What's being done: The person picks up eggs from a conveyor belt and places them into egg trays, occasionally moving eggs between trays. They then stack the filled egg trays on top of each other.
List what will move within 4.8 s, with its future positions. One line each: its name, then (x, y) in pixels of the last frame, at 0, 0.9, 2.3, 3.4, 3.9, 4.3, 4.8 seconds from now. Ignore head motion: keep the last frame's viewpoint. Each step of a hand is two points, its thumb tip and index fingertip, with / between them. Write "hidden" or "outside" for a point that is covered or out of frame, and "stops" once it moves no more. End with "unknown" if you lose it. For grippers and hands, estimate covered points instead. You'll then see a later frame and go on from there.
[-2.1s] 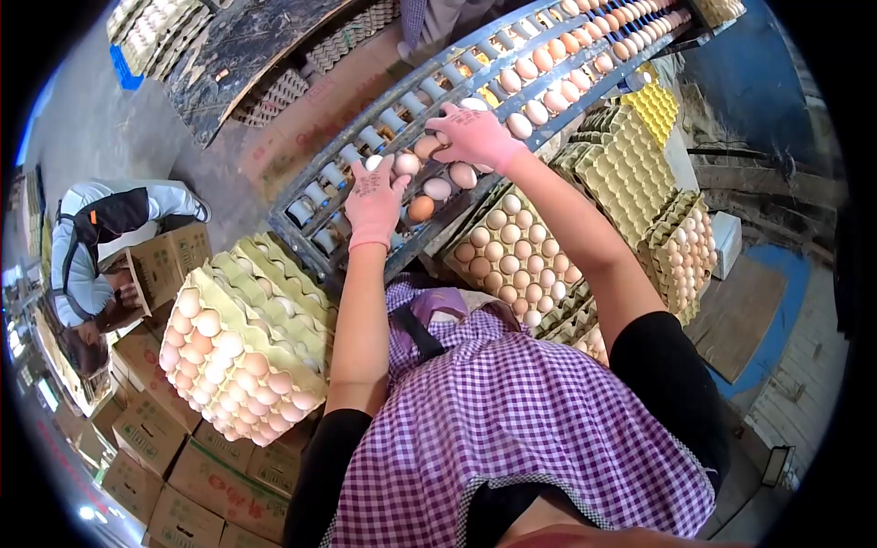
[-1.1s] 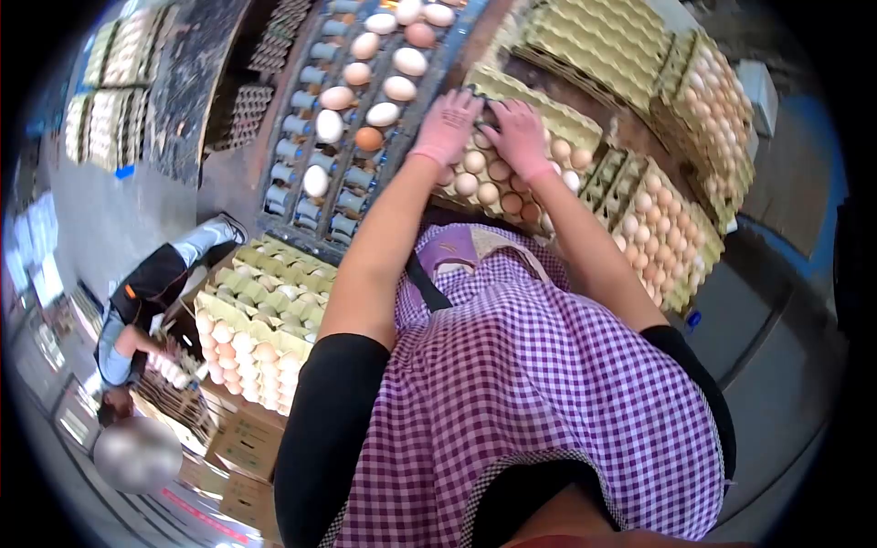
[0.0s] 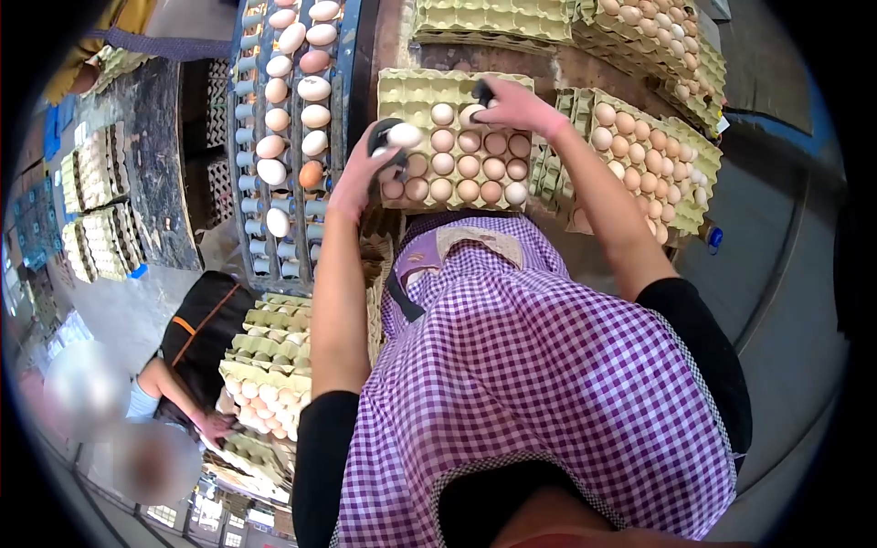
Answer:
handful of eggs: (399, 140) (244, 169) hidden hidden hidden hidden hidden
handful of eggs: (477, 112) (249, 132) hidden hidden hidden hidden hidden
handful of eggs: hidden hidden hidden (446, 135) (417, 138) (390, 153) (399, 160)
handful of eggs: hidden hidden hidden (525, 125) (537, 122) (499, 129) (449, 161)
left hand: (403, 150)/(398, 122) (244, 175)/(232, 173) (327, 56)/(295, 45) (443, 142)/(419, 109) (421, 137)/(425, 124) (399, 147)/(386, 134) (408, 175)/(406, 164)
right hand: (481, 112)/(481, 98) (255, 144)/(246, 108) (491, 131)/(487, 116) outside (543, 117)/(541, 113) (493, 126)/(496, 102) (450, 161)/(443, 148)

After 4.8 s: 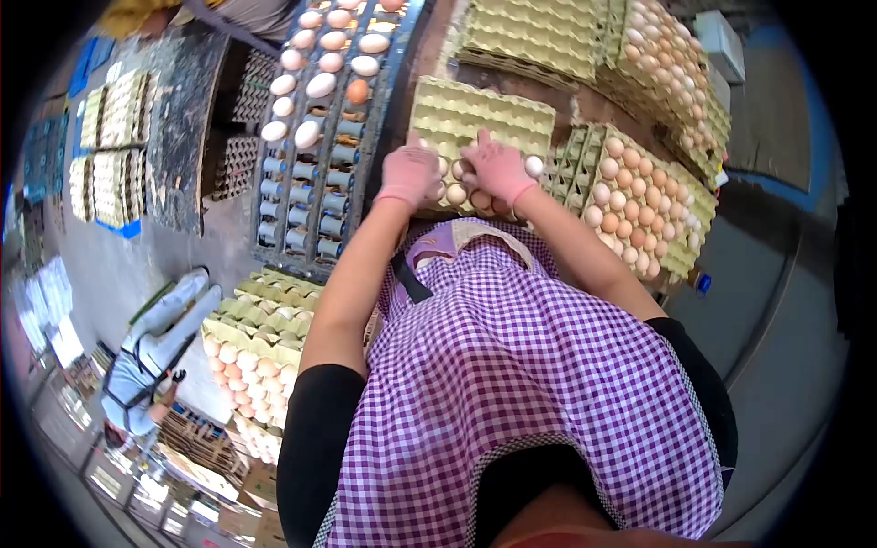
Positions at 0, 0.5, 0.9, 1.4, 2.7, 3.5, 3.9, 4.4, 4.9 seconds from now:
handful of eggs: (425, 158) (347, 175) (330, 198) (330, 198) (330, 198) (330, 198) (330, 198) hidden hidden
handful of eggs: (470, 167) (364, 146) (344, 155) (344, 155) (344, 155) (344, 155) hidden hidden hidden
handful of eggs: hidden hidden hidden (413, 173) (436, 188) (441, 184) (296, 186) (293, 209) (293, 209)
handful of eggs: hidden hidden hidden hidden (515, 169) (505, 171) (302, 149) (300, 170) (300, 170)
left hand: (431, 173)/(431, 163) (341, 180)/(334, 172) (322, 226)/(305, 211) (338, 216)/(306, 207) (438, 201)/(433, 187) (438, 193)/(432, 177) (301, 189)/(280, 186) (294, 227)/(269, 219) (413, 198)/(414, 188)
right hand: (472, 167)/(467, 155) (372, 160)/(360, 127) (343, 126)/(334, 98) (363, 111)/(352, 88) (515, 162)/(522, 154) (494, 177)/(490, 157) (308, 154)/(296, 130) (302, 168)/(283, 160) (484, 183)/(482, 156)

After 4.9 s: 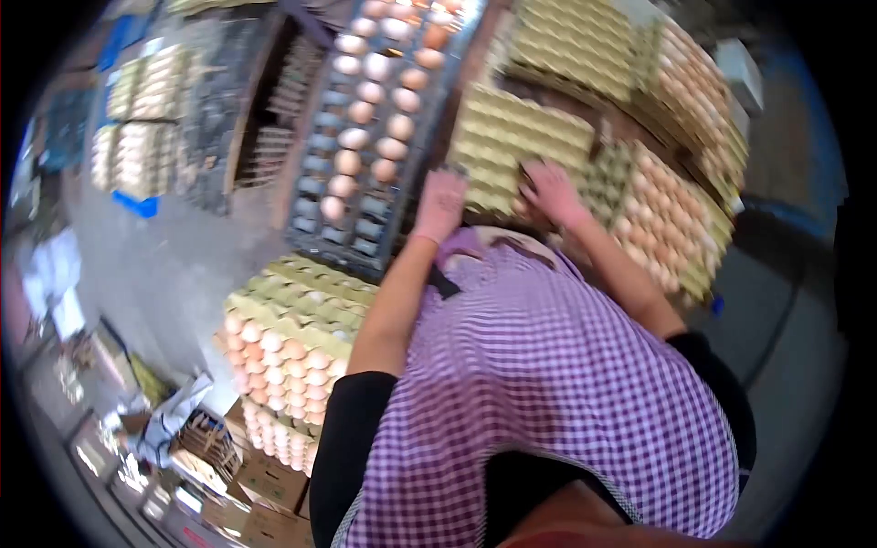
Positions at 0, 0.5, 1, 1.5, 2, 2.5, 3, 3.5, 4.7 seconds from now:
green cardboard egg tray: (518, 153) (518, 153) (518, 153) (518, 153) (518, 153) (518, 153) (518, 153) (518, 153) (598, 34)
handful of eggs: hidden (504, 191) (515, 196) (525, 199) (542, 206) (499, 188) (365, 218) (364, 202) hidden
handful of eggs: (528, 185) (587, 180) (577, 189) (568, 198) (603, 203) (548, 187) (359, 182) (370, 165) hidden
left hand: (456, 193)/(458, 185) (512, 187)/(510, 182) (515, 209)/(517, 198) (524, 211)/(526, 188) (544, 207)/(546, 196) (500, 203)/(484, 184) (372, 229)/(344, 226) (370, 202)/(342, 193) outside
right hand: (525, 185)/(525, 159) (586, 168)/(583, 160) (561, 193)/(569, 178) (564, 200)/(570, 188) (607, 192)/(593, 178) (541, 207)/(542, 176) (375, 189)/(366, 166) (399, 194)/(382, 171) (624, 54)/(612, 23)

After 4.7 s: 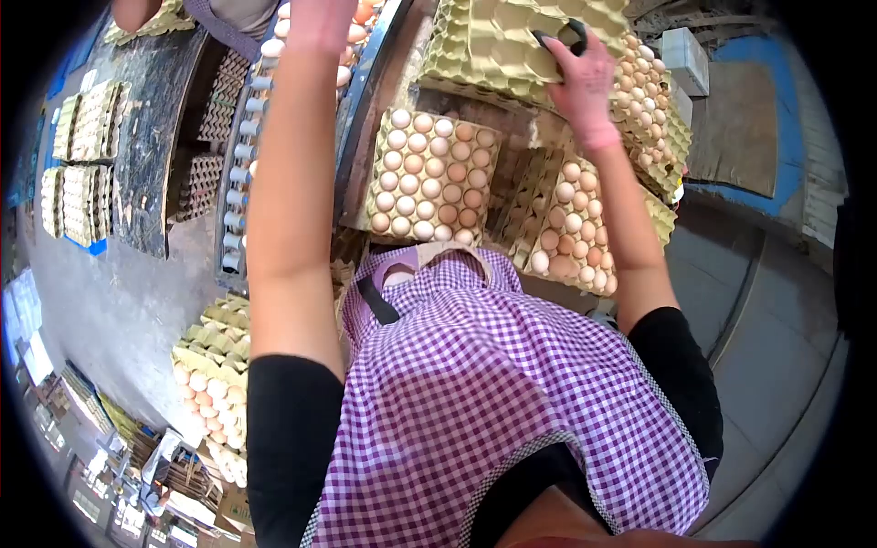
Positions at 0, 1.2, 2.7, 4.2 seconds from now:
green cardboard egg tray: (521, 41) (490, 53) stops
left hand: outside (432, 137)/(423, 120) (428, 136)/(419, 111) (409, 179)/(400, 163)
right hand: (548, 63)/(534, 31) (453, 145)/(459, 122) (464, 121)/(470, 107) (445, 152)/(437, 137)

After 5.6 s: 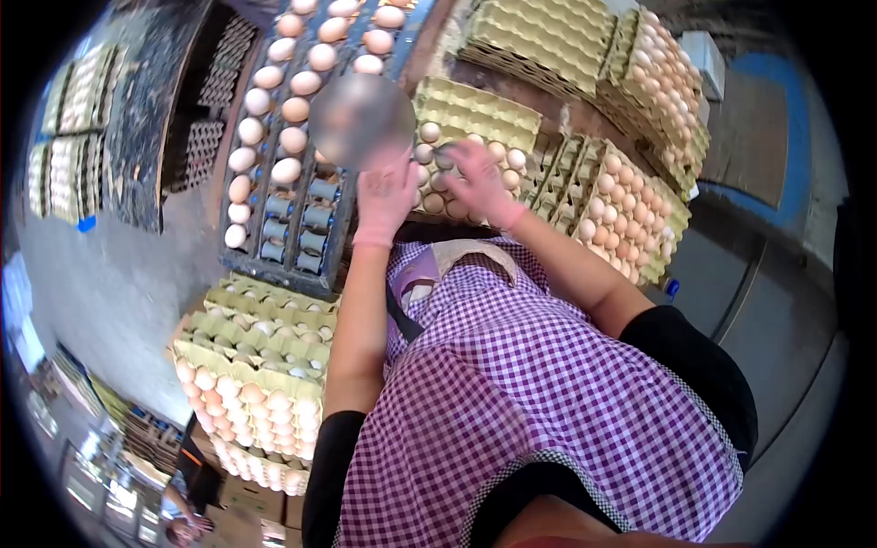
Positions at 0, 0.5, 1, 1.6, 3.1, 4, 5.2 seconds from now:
handful of eggs: hidden (448, 158) (446, 165) (342, 202) hidden hidden hidden
handful of eggs: hidden (500, 159) (507, 147) (380, 169) hidden hidden hidden
handful of eggs: hidden hidden hidden hidden (423, 161) (411, 193) hidden
handful of eggs: hidden hidden hidden hidden (497, 181) (524, 190) hidden
left hand: (413, 158)/(405, 135) (448, 147)/(438, 127) (449, 168)/(441, 156) (351, 214)/(329, 200) (435, 170)/(433, 144) (418, 192)/(417, 171) (445, 192)/(439, 179)
right hand: (445, 169)/(444, 147) (490, 167)/(500, 145) (508, 148)/(505, 130) (389, 175)/(379, 147) (486, 190)/(495, 170) (524, 185)/(521, 167) (461, 185)/(464, 157)

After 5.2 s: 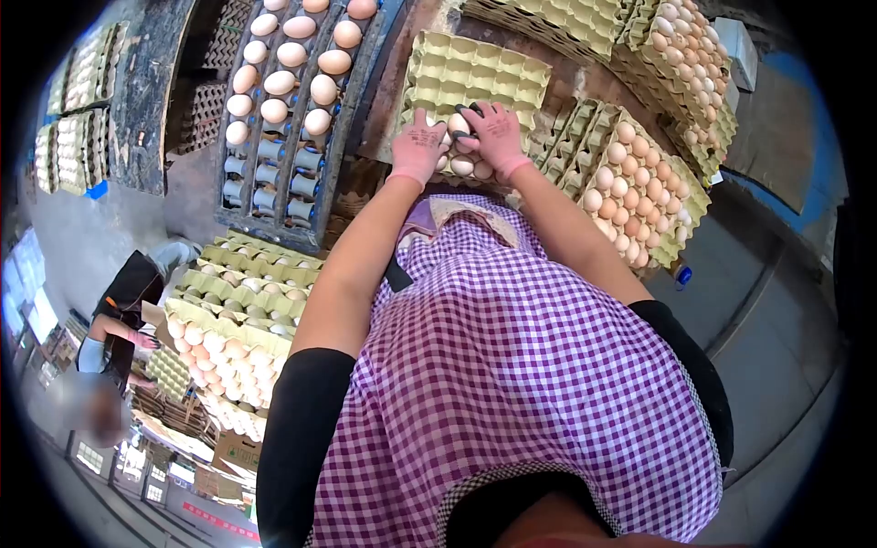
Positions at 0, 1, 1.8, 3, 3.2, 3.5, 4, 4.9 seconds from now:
handful of eggs: (437, 140) (437, 133) (253, 177) hidden hidden hidden hidden hidden
handful of eggs: (463, 129) (502, 122) (256, 151) hidden hidden hidden hidden hidden
pale egg: hidden hidden hidden (531, 54) (682, 135) (717, 148) hidden hidden
handful of eggs: hidden hidden hidden hidden hidden hidden (424, 160) (413, 145)
handful of eggs: hidden hidden hidden hidden hidden hidden (485, 154) (535, 177)
left hand: (445, 147)/(439, 133) (446, 146)/(440, 133) (262, 180)/(241, 180) (411, 154)/(394, 120) (429, 155)/(421, 121) (436, 170)/(430, 137) (385, 215)/(367, 196) (422, 120)/(434, 126)
right hand: (463, 141)/(466, 112) (496, 136)/(499, 109) (266, 155)/(252, 128) (544, 61)/(525, 36) (694, 136)/(681, 124) (723, 151)/(721, 145) (737, 137)/(734, 122) (548, 158)/(542, 151)

